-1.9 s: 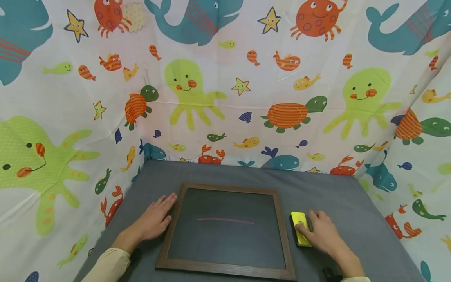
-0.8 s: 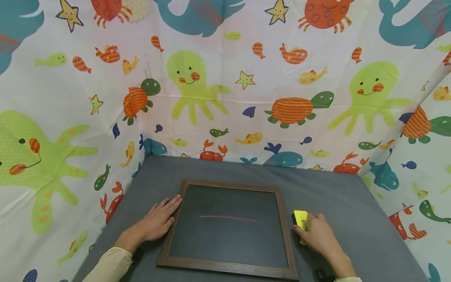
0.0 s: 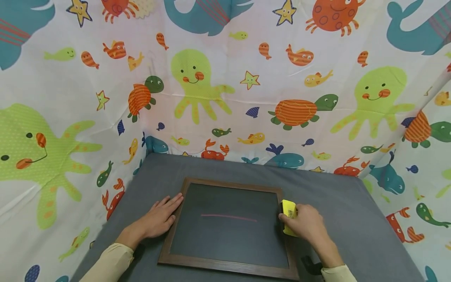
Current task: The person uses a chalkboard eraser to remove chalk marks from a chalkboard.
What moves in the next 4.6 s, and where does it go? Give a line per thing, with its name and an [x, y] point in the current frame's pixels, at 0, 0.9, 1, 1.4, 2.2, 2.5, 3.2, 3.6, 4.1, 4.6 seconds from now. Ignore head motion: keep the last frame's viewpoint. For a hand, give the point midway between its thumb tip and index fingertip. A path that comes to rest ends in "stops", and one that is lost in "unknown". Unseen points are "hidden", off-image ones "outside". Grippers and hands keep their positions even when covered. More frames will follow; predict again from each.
yellow chalkboard eraser: [290, 218] [271, 221] [270, 221] [270, 221] [263, 220] [259, 219] [246, 217] [241, 216] [236, 215] [228, 215]
right hand: [287, 215] [269, 219] [269, 220] [268, 219] [261, 217] [258, 217] [246, 215] [239, 214] [235, 213] [227, 212]

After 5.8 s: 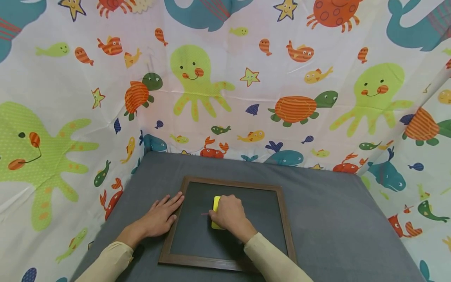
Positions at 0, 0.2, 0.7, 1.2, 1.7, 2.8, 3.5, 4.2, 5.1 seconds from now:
yellow chalkboard eraser: [219, 213] [218, 213] [213, 212] [210, 212] [204, 212] [193, 213] [194, 212] [195, 213] [199, 213]
right hand: [217, 210] [216, 210] [211, 209] [209, 209] [203, 209] [192, 208] [193, 209] [194, 209] [198, 210]

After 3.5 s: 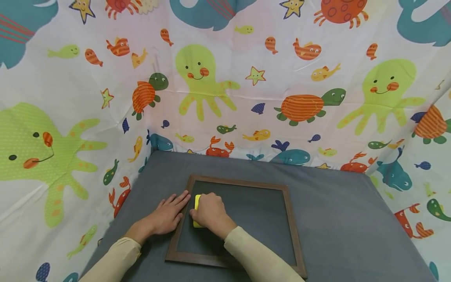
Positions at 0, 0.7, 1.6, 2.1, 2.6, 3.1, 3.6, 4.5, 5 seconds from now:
yellow chalkboard eraser: [201, 211] [202, 211] [206, 212] [209, 211] [213, 211] [218, 211] [221, 211] [227, 211] [231, 210]
right hand: [200, 207] [201, 207] [205, 208] [208, 208] [212, 208] [216, 207] [220, 208] [226, 207] [229, 207]

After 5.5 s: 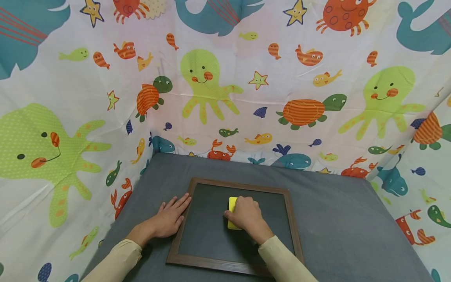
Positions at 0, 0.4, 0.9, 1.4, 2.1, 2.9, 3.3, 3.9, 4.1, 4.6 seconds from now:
yellow chalkboard eraser: [235, 213] [239, 214] [242, 214] [246, 214] [253, 215] [261, 215] [266, 216] [272, 217] [275, 218] [278, 218]
right hand: [234, 210] [237, 210] [241, 210] [246, 210] [253, 211] [261, 212] [266, 213] [272, 214] [274, 215] [278, 216]

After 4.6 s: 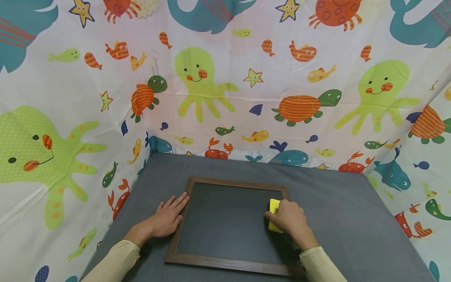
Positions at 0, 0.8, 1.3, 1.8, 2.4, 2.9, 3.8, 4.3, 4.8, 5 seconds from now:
yellow chalkboard eraser: [276, 215] [276, 216] [273, 216] [270, 216] [265, 217] [261, 216] [253, 217] [249, 217] [245, 217] [244, 217]
right hand: [275, 214] [274, 214] [272, 213] [268, 213] [264, 214] [259, 214] [252, 214] [247, 215] [243, 215] [242, 215]

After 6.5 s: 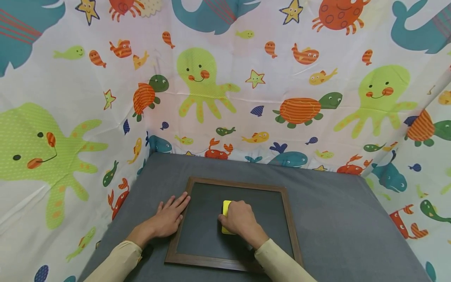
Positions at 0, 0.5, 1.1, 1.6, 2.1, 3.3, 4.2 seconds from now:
yellow chalkboard eraser: [229, 217] [225, 217] [220, 217] [216, 216] [212, 216] [200, 218] [197, 218]
right hand: [227, 216] [223, 216] [218, 215] [214, 214] [211, 214] [199, 215] [196, 213]

